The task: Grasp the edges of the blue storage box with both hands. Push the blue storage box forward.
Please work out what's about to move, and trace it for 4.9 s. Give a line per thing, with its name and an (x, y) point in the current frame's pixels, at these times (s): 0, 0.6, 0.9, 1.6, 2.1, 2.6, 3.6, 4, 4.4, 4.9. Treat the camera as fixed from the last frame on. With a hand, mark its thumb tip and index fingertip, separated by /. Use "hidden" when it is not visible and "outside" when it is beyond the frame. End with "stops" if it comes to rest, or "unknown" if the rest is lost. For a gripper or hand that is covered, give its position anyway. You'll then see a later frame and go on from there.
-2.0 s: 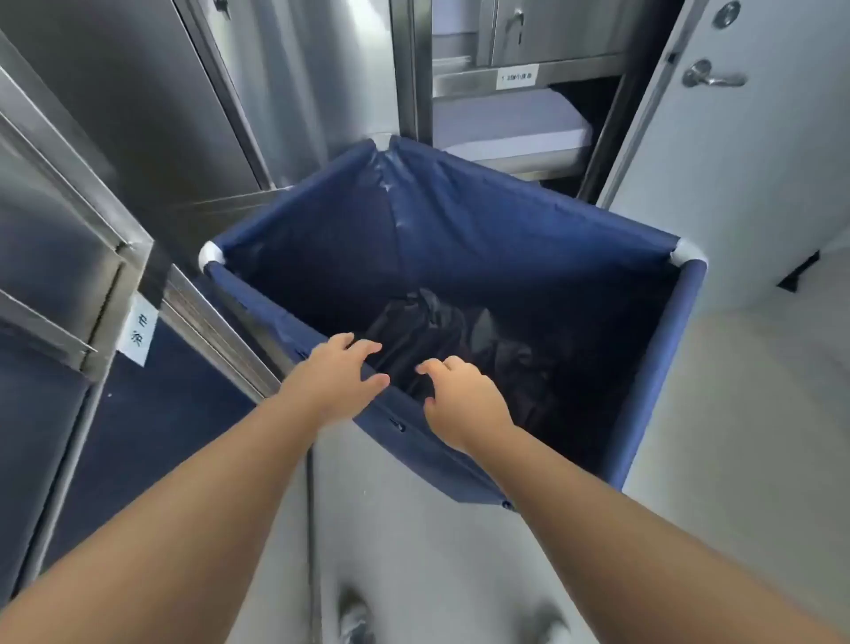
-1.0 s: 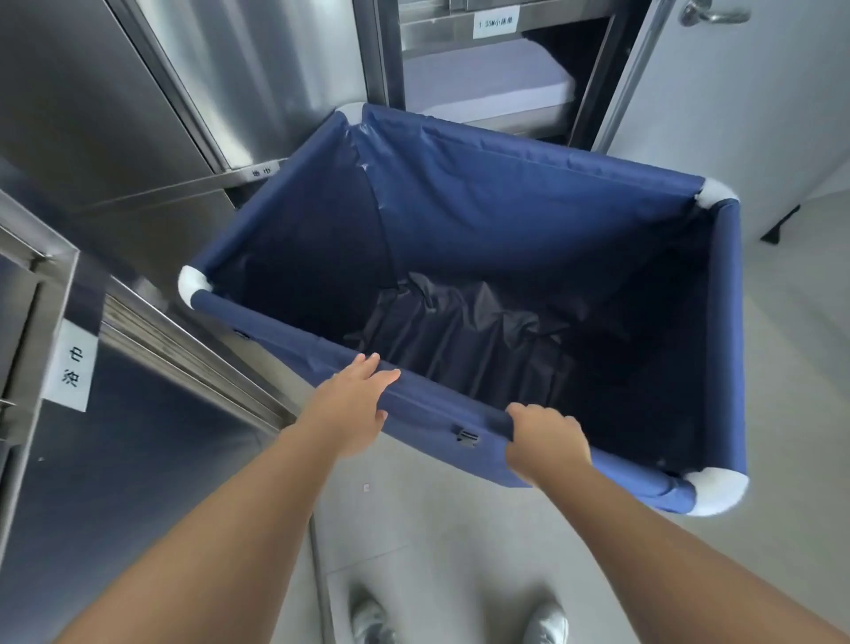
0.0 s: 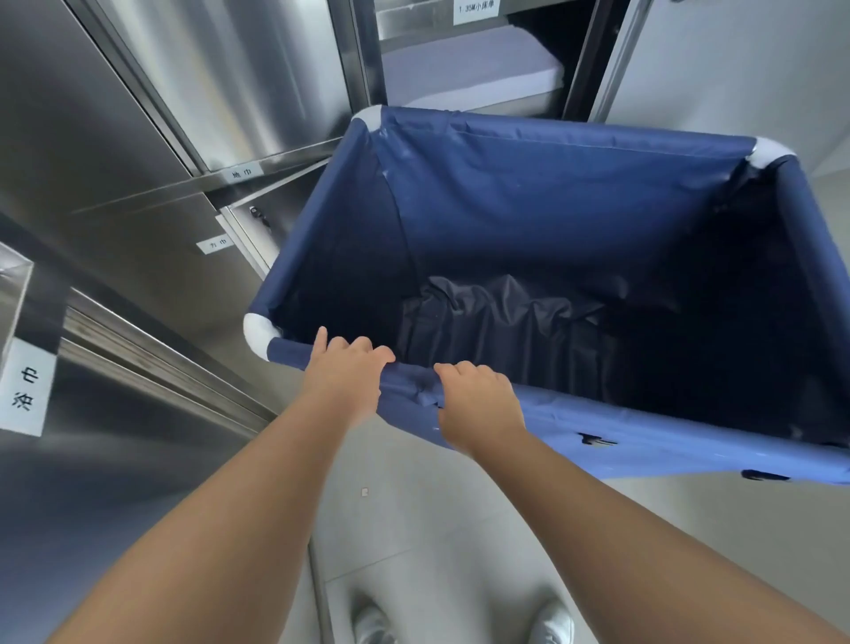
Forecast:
blue fabric storage cart with white corners: (547, 281) (591, 287) (629, 288) (728, 285) (771, 268) (835, 253) (813, 217) (812, 207) (814, 184) (836, 162)
left hand: (376, 381)/(388, 353) (392, 380)/(388, 365) (443, 389)/(434, 373) (487, 397)/(494, 382) (540, 381)/(558, 363) (605, 383)/(634, 335) (617, 271)/(620, 251) (616, 260)/(627, 241) (634, 240)/(650, 220) (667, 219)/(669, 216)
right hand: (449, 404)/(441, 366) (512, 418)/(498, 384) (503, 420)/(489, 375) (570, 387)/(560, 388) (631, 395)/(623, 398) (757, 391)/(738, 407) (664, 327)/(680, 345) (642, 287)/(664, 312) (683, 256)/(710, 279) (704, 254)/(738, 272)

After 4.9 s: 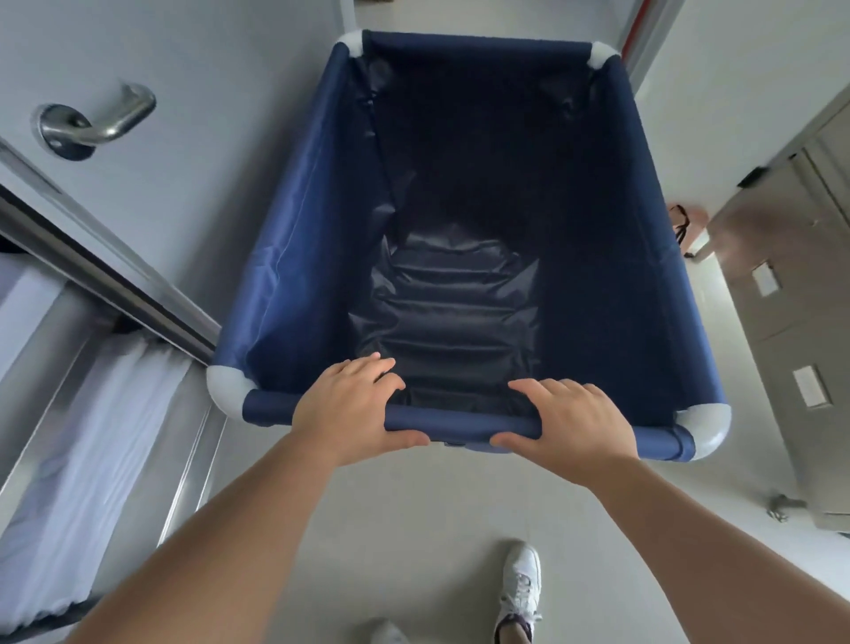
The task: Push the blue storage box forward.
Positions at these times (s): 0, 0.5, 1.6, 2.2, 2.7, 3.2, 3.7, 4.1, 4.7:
blue fabric storage cart with white corners: (471, 239) (488, 174) (491, 43) outside outside outside outside outside outside
left hand: (426, 432)/(399, 383) (426, 341)/(398, 326) (453, 155)/(425, 162) (471, 82)/(443, 94) (480, 43)/(456, 55) (491, 5)/(469, 16) outside outside outside
right hand: (496, 430)/(512, 381) (491, 336)/(502, 309) (498, 152)/(514, 163) (507, 80)/(518, 97) (515, 39)/(526, 59) (521, 2)/(532, 24) outside/(540, 4) outside outside

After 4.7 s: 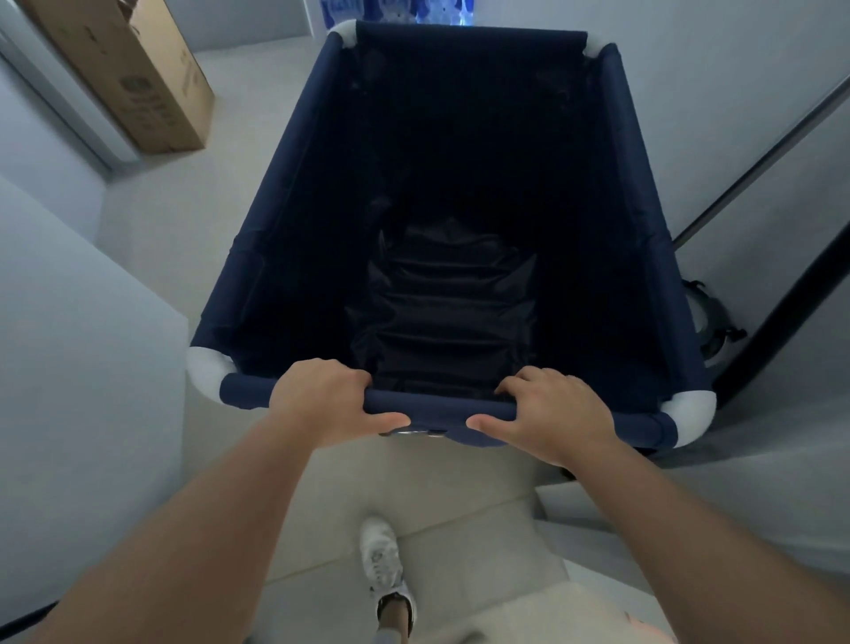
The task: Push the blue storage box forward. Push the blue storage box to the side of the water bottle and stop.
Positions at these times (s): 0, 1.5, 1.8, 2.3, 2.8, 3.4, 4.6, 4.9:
blue fabric storage cart with white corners: (462, 228) (511, 43) (515, 21) outside outside outside outside outside
left hand: (403, 414)/(360, 399) (453, 159)/(419, 165) (462, 132)/(431, 138) (479, 94)/(444, 103) (489, 73)/(455, 84) (501, 47)/(465, 65) (507, 7)/(480, 8) outside/(482, 15)
right hand: (470, 415)/(496, 397) (498, 155)/(517, 183) (506, 125)/(525, 157) (518, 89)/(537, 119) (526, 60)/(540, 93) (534, 33)/(547, 70) (525, 26)/(511, 12) (538, 22)/(515, 1)

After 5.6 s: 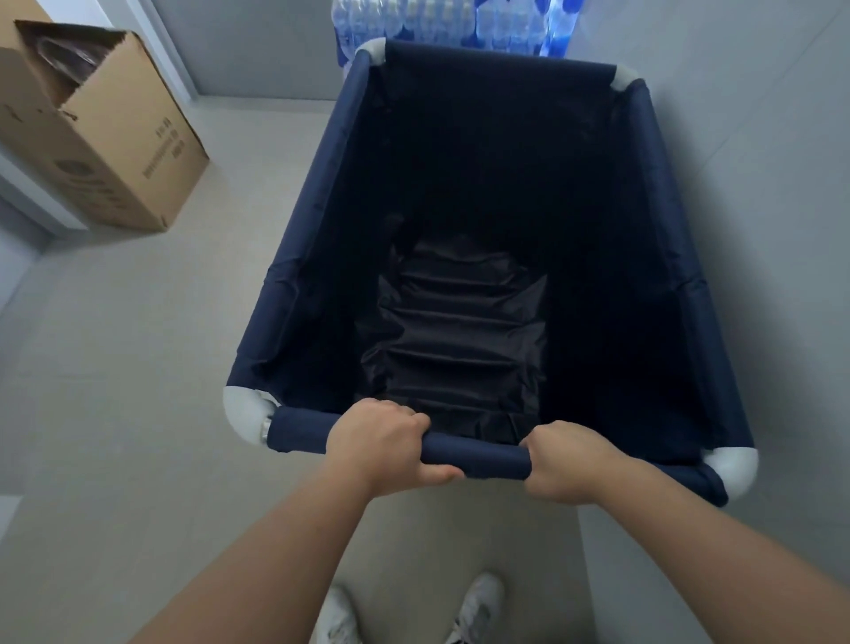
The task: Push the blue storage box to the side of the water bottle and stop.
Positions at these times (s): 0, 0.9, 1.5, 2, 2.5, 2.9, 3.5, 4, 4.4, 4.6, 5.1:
blue fabric storage cart with white corners: (494, 259) (499, 257) (504, 260) (545, 261) (543, 250) (549, 238) (540, 243) (529, 228) (541, 214) (556, 217) (563, 216)
left hand: (458, 467)/(412, 443) (483, 464)/(424, 446) (502, 468)/(439, 448) (553, 473)/(489, 451) (555, 448)/(493, 434) (562, 420)/(499, 415) (520, 374)/(496, 385) (526, 356)/(501, 369) (544, 355)/(504, 378) (559, 365)/(523, 389) (548, 316)/(537, 340)
right hand: (537, 479)/(535, 482) (518, 458)/(521, 418) (536, 467)/(577, 460) (584, 471)/(609, 458) (568, 440)/(563, 419) (565, 420)/(561, 387) (566, 377)/(570, 366) (565, 371)/(570, 369) (566, 393)/(599, 395) (590, 394)/(623, 396) (588, 353)/(600, 372)

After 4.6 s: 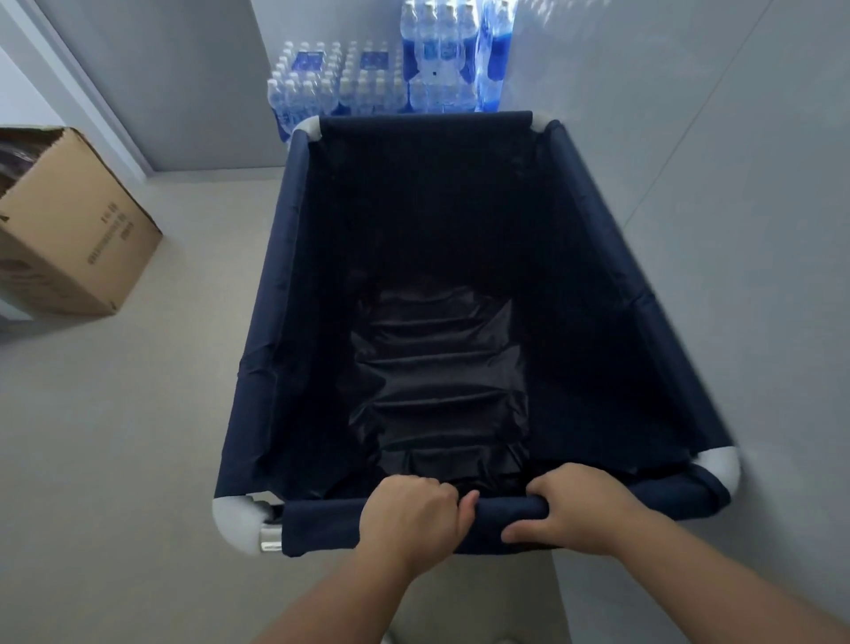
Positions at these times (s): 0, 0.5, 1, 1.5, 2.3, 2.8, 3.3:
left hand: (466, 495)/(428, 527) (445, 444)/(442, 465) (466, 466)/(446, 430) (471, 471)/(451, 444) (469, 465)/(450, 441) (466, 456)/(435, 443) (419, 489)/(382, 469)
right hand: (497, 534)/(542, 520) (504, 469)/(525, 481) (500, 469)/(504, 422) (500, 468)/(501, 425) (502, 459)/(499, 422) stops

